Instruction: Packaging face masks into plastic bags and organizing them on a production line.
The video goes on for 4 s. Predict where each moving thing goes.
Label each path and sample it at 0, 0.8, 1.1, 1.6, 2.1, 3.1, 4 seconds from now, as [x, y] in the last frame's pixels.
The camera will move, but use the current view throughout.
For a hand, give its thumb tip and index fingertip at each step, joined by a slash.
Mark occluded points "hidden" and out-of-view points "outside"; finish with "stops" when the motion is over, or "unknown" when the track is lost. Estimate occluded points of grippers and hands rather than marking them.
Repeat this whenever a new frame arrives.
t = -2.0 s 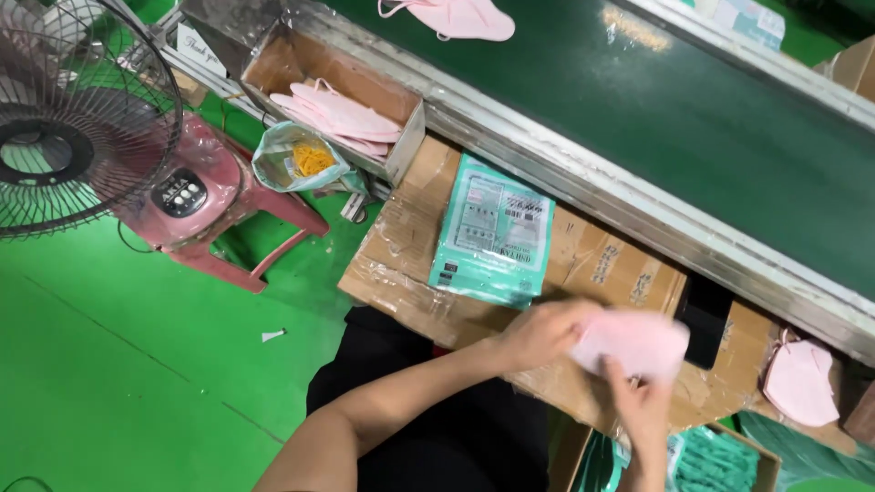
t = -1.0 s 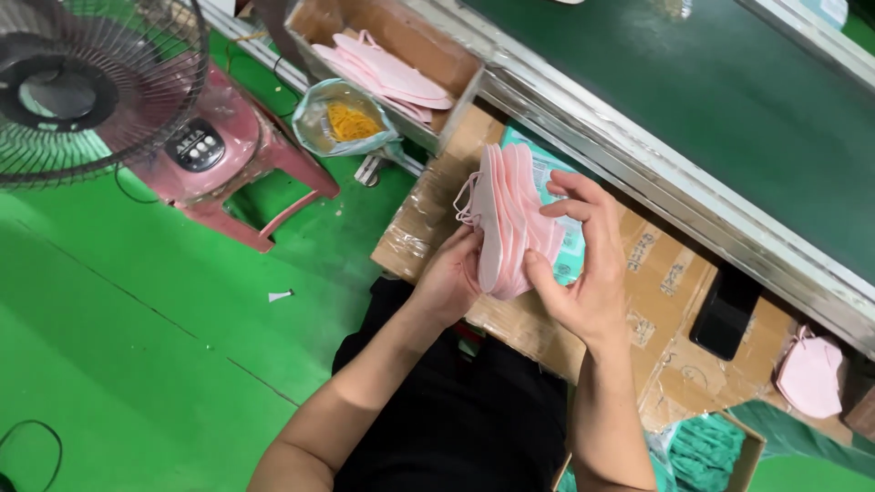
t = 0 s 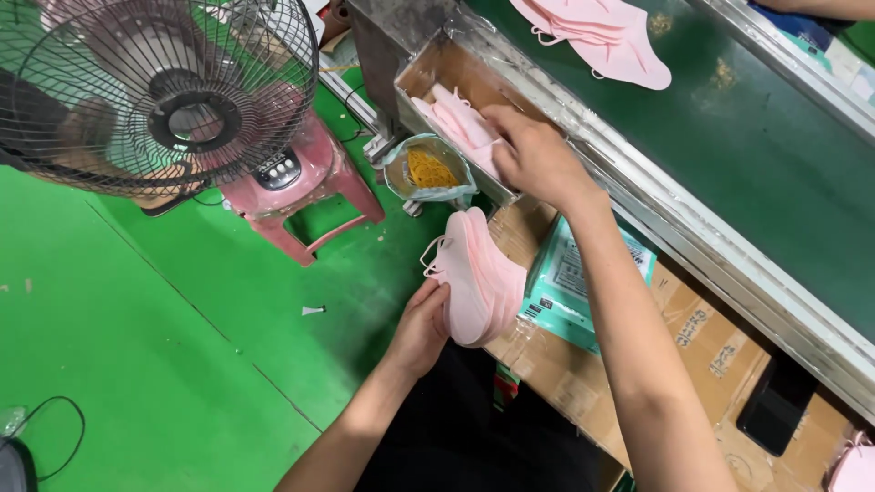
stack of pink masks: [479, 276] [494, 277] [521, 244] [695, 399] [692, 423] [624, 367] [616, 308]
small bunch of pink masks: [462, 126] [455, 127] [561, 147] hidden hidden hidden hidden
teal printed plastic bag: [581, 284] [581, 284] [581, 284] [581, 284] [581, 284] [615, 278] [538, 232]
left hand: [444, 287]/[459, 270] [457, 285]/[466, 264] [489, 260]/[496, 230] [665, 409]/[688, 347] [658, 425]/[682, 367] [628, 334]/[639, 328] [575, 328]/[586, 307]
right hand: [498, 144]/[489, 113] [482, 140]/[466, 110] [610, 198]/[610, 180] [674, 422]/[763, 401] [670, 433]/[741, 413] [647, 358]/[644, 353] [599, 364]/[621, 339]

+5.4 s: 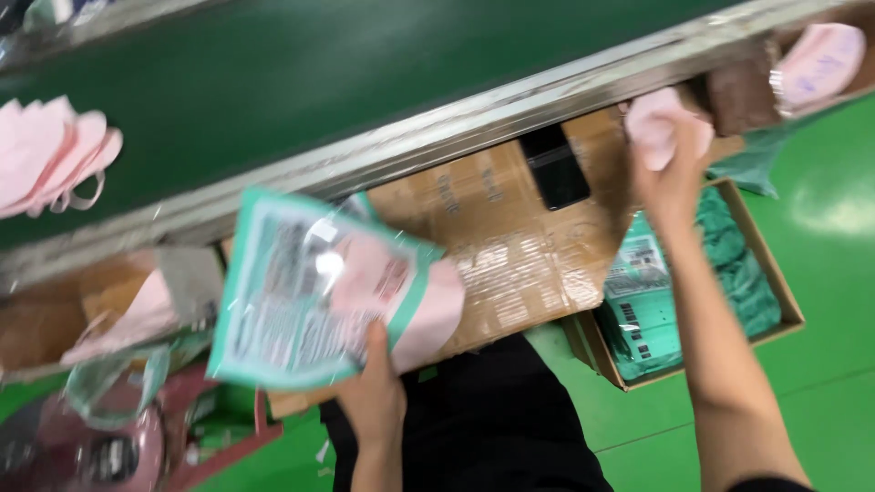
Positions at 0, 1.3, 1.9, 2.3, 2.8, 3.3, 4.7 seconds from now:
stack of pink masks: [403, 294] [411, 350] [418, 372] [405, 360] [389, 345] hidden hidden
teal printed plastic bag: [325, 290] [354, 407] [342, 430] [304, 460] [296, 431] [474, 71] [474, 71]
stack of pink masks: [52, 156] [52, 156] [52, 156] [52, 156] [52, 156] [260, 56] [260, 411]
left hand: [378, 326]/[357, 305] [351, 371]/[346, 354] [348, 371]/[345, 362] [365, 374]/[359, 371] [346, 330]/[341, 318] [296, 76]/[279, 50] [253, 453]/[239, 440]
right hand: [638, 143]/[655, 118] [487, 288]/[486, 277] [449, 302]/[452, 302] [424, 336]/[423, 325] [446, 301]/[430, 292] [568, 142]/[564, 111] [112, 354]/[120, 348]

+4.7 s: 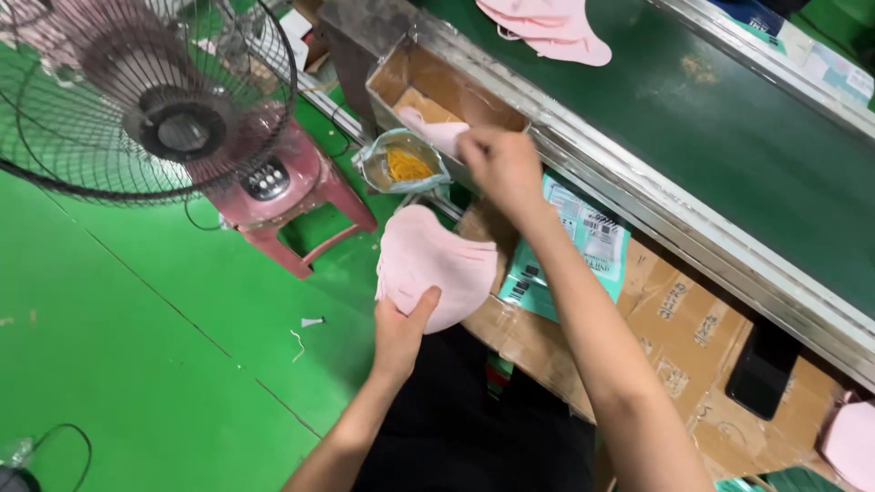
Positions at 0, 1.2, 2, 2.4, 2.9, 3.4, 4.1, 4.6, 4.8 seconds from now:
stack of pink masks: [432, 268] [674, 373] [601, 331] [623, 335] [617, 285] [634, 331] [607, 352] [591, 365] [594, 368]
teal printed plastic bag: [571, 254] [571, 254] [584, 252] [650, 267] [601, 264] [622, 320] [622, 344] [598, 358] [602, 362]
left hand: [434, 289]/[426, 270] [640, 378]/[654, 330] [606, 288]/[612, 281] [613, 304]/[598, 256] [609, 330]/[610, 317] [665, 329]/[703, 305] [607, 307]/[611, 292] [622, 321]/[622, 314] [635, 333]/[633, 328]
right hand: [463, 143]/[462, 144] [675, 391]/[687, 372] [630, 319]/[626, 312] [668, 324]/[680, 314] [624, 336]/[612, 325] [662, 346]/[675, 336] [703, 350]/[708, 340] [659, 352]/[665, 346] [673, 355]/[677, 353]

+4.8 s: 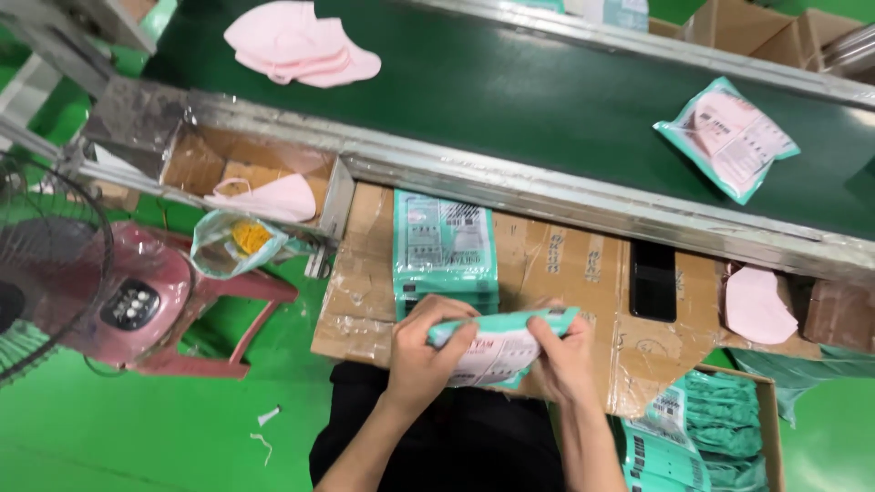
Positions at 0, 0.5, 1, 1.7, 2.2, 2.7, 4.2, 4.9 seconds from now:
stack of pink masks: [489, 357] [477, 346] [464, 334] [657, 113] [657, 113] [657, 113] hidden hidden
teal printed plastic bag: [495, 347] [475, 347] [463, 321] [665, 118] [665, 118] [665, 118] [665, 118] hidden
stack of pink masks: [301, 46] [301, 46] [301, 46] [301, 46] [301, 46] [301, 46] [565, 325] [572, 312]
stack of teal plastic bags: [444, 256] [444, 256] [444, 256] [444, 256] [429, 268] stops
left hand: [471, 324]/[467, 321] [494, 348]/[483, 339] [428, 294]/[429, 292] [397, 256]/[374, 237] [401, 264]/[382, 241] [381, 279]/[364, 257] [551, 352]/[525, 276] [461, 301]/[464, 290]
right hand: [536, 317]/[540, 313] [503, 353]/[507, 342] [533, 337]/[546, 292] [506, 251]/[508, 231] [473, 260]/[484, 232] [503, 249]/[505, 222] [556, 345]/[600, 286] [588, 306]/[591, 284]

